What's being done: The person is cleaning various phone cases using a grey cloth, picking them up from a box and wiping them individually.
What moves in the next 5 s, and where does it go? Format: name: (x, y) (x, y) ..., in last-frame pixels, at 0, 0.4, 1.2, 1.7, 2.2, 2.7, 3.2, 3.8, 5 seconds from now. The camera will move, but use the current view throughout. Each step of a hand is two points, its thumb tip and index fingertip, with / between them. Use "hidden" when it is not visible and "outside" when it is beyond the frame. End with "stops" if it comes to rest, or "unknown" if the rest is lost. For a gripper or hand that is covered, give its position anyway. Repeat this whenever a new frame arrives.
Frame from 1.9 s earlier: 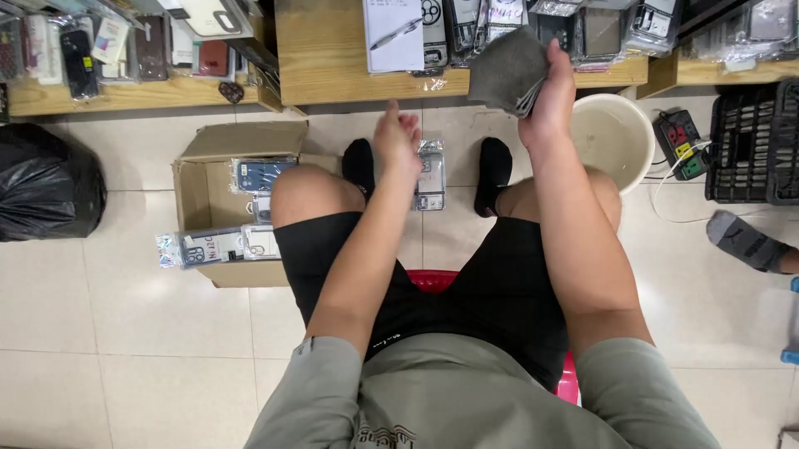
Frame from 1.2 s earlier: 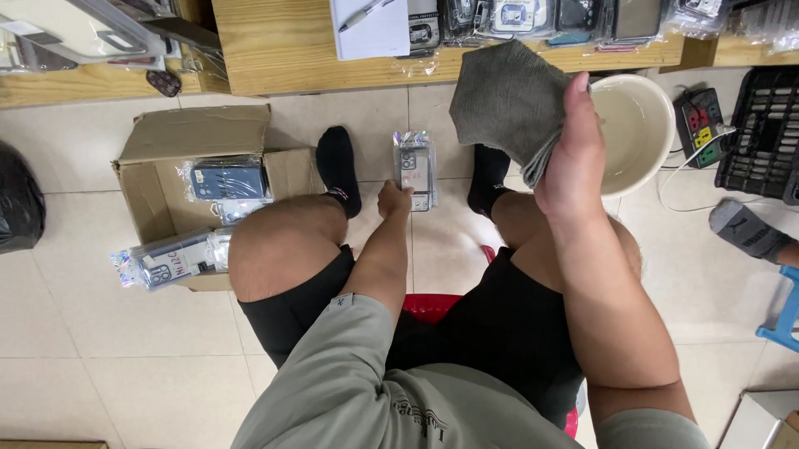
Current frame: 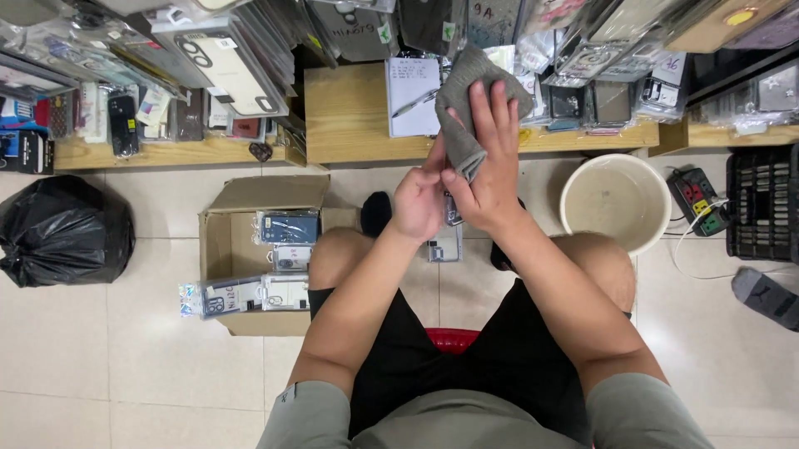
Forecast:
grey cloth: (474, 106) (433, 154) (482, 117) (437, 164) (423, 196) (447, 168) (514, 107) (438, 171) (425, 191)
packaged clear phone case with holographic header: (457, 156) (430, 105) (468, 161) (437, 108) (377, 88) (401, 106) (469, 149) (429, 112) (416, 114)
left hand: (437, 173)/(448, 119) (392, 141)/(400, 101) (466, 169)/(474, 125) (396, 140)/(410, 107) (366, 118)/(354, 90) (386, 115)/(375, 97) (459, 149)/(454, 114) (399, 127)/(438, 117) (402, 125)/(405, 97)
right hand: (443, 171)/(449, 106) (414, 216)/(401, 171) (473, 160)/(487, 90) (431, 231)/(405, 165) (444, 242)/(399, 192) (457, 201)/(439, 163) (509, 125)/(510, 114) (427, 238)/(404, 171) (428, 233)/(408, 179)

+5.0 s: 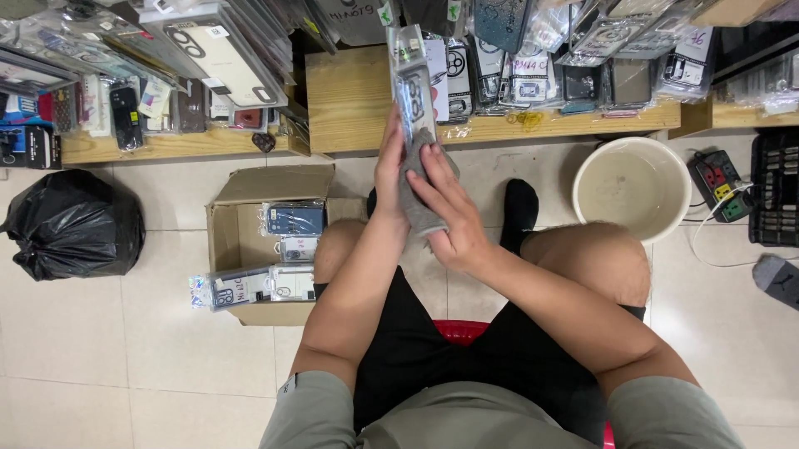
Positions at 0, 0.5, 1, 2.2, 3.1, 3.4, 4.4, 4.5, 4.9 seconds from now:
grey cloth: (426, 187) (500, 114) (424, 192) (466, 141) (523, 127) (476, 141) (509, 128) (521, 121) (455, 145)
packaged clear phone case with holographic header: (415, 106) (479, 178) (405, 114) (449, 178) (457, 157) (441, 172) (450, 164) (447, 160) (442, 181)
left hand: (401, 118)/(404, 88) (479, 155)/(486, 124) (396, 108)/(391, 90) (457, 172)/(474, 161) (450, 177)/(455, 158) (459, 173)/(439, 175) (451, 173)/(451, 155) (450, 165)/(450, 145) (464, 169)/(468, 130)
right hand: (430, 230)/(408, 174) (499, 139)/(494, 90) (444, 246)/(415, 190) (474, 211)/(439, 145) (532, 108)/(522, 120) (467, 196)/(457, 138) (507, 123)/(497, 140) (543, 110)/(540, 115) (473, 192)/(447, 137)

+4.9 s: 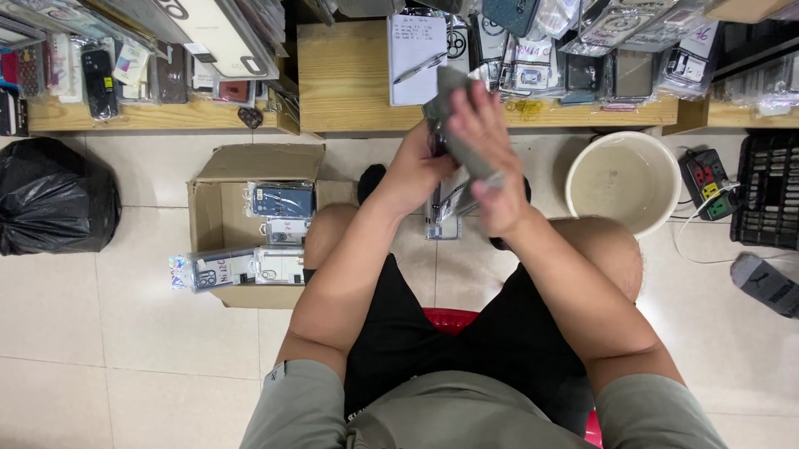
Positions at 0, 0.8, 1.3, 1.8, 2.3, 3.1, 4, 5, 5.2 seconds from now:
grey cloth: (459, 131) (524, 121) (522, 111) (459, 127) (516, 100) (431, 161) (418, 170) (443, 126) (431, 148)
packaged clear phone case with holographic header: (441, 168) (455, 156) (446, 139) (450, 189) (455, 172) (417, 113) (401, 81) (446, 88) (424, 85)
left hand: (463, 157)/(471, 115) (448, 171)/(459, 137) (444, 155)/(458, 102) (432, 194)/(455, 129) (454, 135)/(474, 96) (362, 91)/(411, 79) (381, 98)/(386, 64) (390, 106)/(432, 87) (378, 108)/(402, 86)
right hand: (476, 182)/(452, 122) (542, 122)/(526, 114) (538, 103)/(531, 86) (465, 176)/(433, 134) (514, 135)/(521, 110) (421, 229)/(387, 170) (419, 217)/(390, 181) (433, 195)/(405, 136) (436, 218)/(393, 161)

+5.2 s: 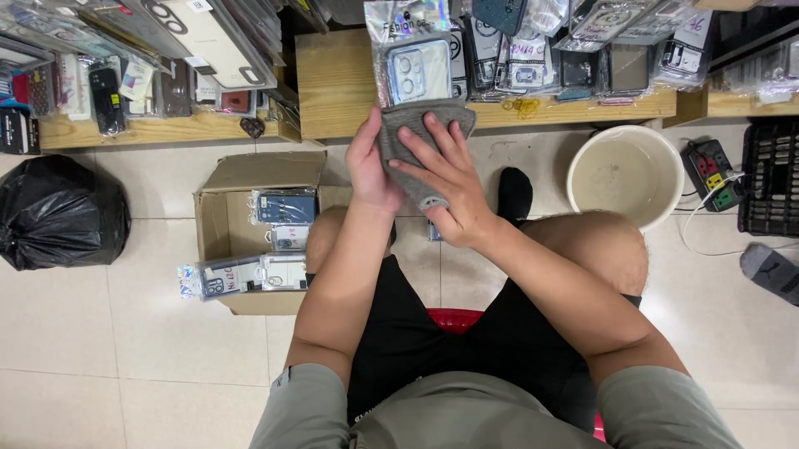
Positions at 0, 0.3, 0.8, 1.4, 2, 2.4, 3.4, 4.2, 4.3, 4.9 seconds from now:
grey cloth: (424, 147) (412, 161) (498, 122) (458, 145) (508, 123) (517, 114) (515, 97) (473, 118) (446, 152) (474, 105)
packaged clear phone case with holographic header: (417, 87) (388, 86) (384, 86) (395, 91) (396, 74) (434, 88) (412, 101) (425, 73) (408, 104) (451, 156)
left hand: (372, 112)/(395, 89) (372, 102)/(368, 66) (358, 91)/(354, 58) (370, 87)/(375, 70) (399, 89)/(402, 88) (442, 112)/(441, 114) (453, 117)/(451, 105) (395, 105)/(410, 106) (375, 99)/(411, 88) (433, 139)/(477, 105)
right hand: (431, 216)/(388, 162) (426, 212)/(385, 184) (536, 119)/(508, 100) (464, 166)/(437, 131) (512, 113)/(502, 136) (508, 72)/(496, 81) (478, 146)/(472, 100) (461, 127)/(473, 108) (413, 183)/(419, 150) (451, 157)/(441, 101)

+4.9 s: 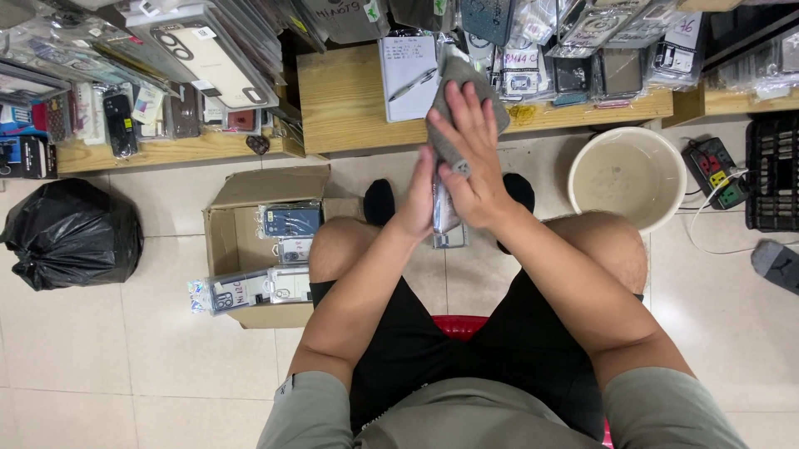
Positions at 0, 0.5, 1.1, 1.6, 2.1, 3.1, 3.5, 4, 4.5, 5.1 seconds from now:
grey cloth: (466, 112) (513, 115) (464, 112) (495, 116) (444, 156) (436, 166) (473, 116) (501, 106) (424, 171) (490, 110)
packaged clear phone case with holographic header: (447, 162) (438, 134) (448, 162) (427, 130) (403, 123) (396, 112) (435, 130) (416, 120) (420, 107) (467, 169)
left hand: (428, 147)/(470, 113) (419, 148)/(415, 90) (419, 147)/(459, 118) (399, 126)/(402, 78) (386, 127)/(399, 98) (373, 118)/(374, 89) (418, 136)/(421, 96) (397, 121)/(405, 86) (348, 123)/(406, 83) (472, 162)/(469, 110)
right hand: (446, 164)/(434, 111) (514, 129)/(496, 141) (440, 165)/(430, 113) (497, 126)/(488, 86) (440, 180)/(430, 136) (443, 221)/(419, 167) (473, 146)/(460, 98) (500, 136)/(500, 90) (410, 224)/(393, 170) (494, 121)/(486, 73)

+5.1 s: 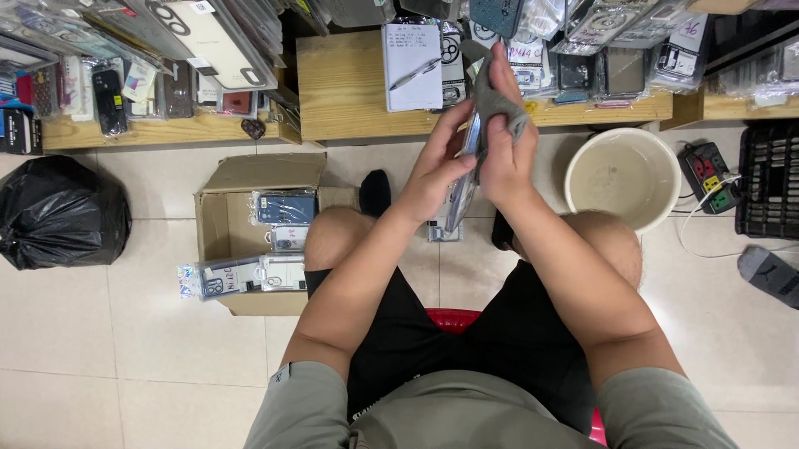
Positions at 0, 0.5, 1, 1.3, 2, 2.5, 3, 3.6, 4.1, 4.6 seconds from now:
grey cloth: (494, 102) (461, 119) (452, 130) (468, 122) (459, 114) (457, 121) (485, 110) (454, 116) (460, 119) (528, 116)
packaged clear phone case with holographic header: (467, 162) (440, 172) (436, 167) (432, 153) (443, 179) (440, 184) (441, 160) (439, 177) (441, 186) (430, 154)
left hand: (472, 156)/(472, 102) (444, 156)/(460, 133) (433, 145)/(453, 139) (437, 158)/(451, 152) (447, 159)/(456, 113) (447, 170)/(458, 135) (443, 147)/(438, 108) (434, 169)/(446, 118) (432, 179)/(442, 127) (416, 155)/(417, 107)
right hand: (498, 114)/(492, 64) (442, 173)/(423, 121) (437, 191)/(411, 137) (457, 176)/(431, 120) (457, 162)/(430, 119) (459, 185)/(422, 134) (498, 119)/(485, 112) (453, 166)/(427, 128) (467, 166)/(437, 135) (567, 94)/(569, 108)

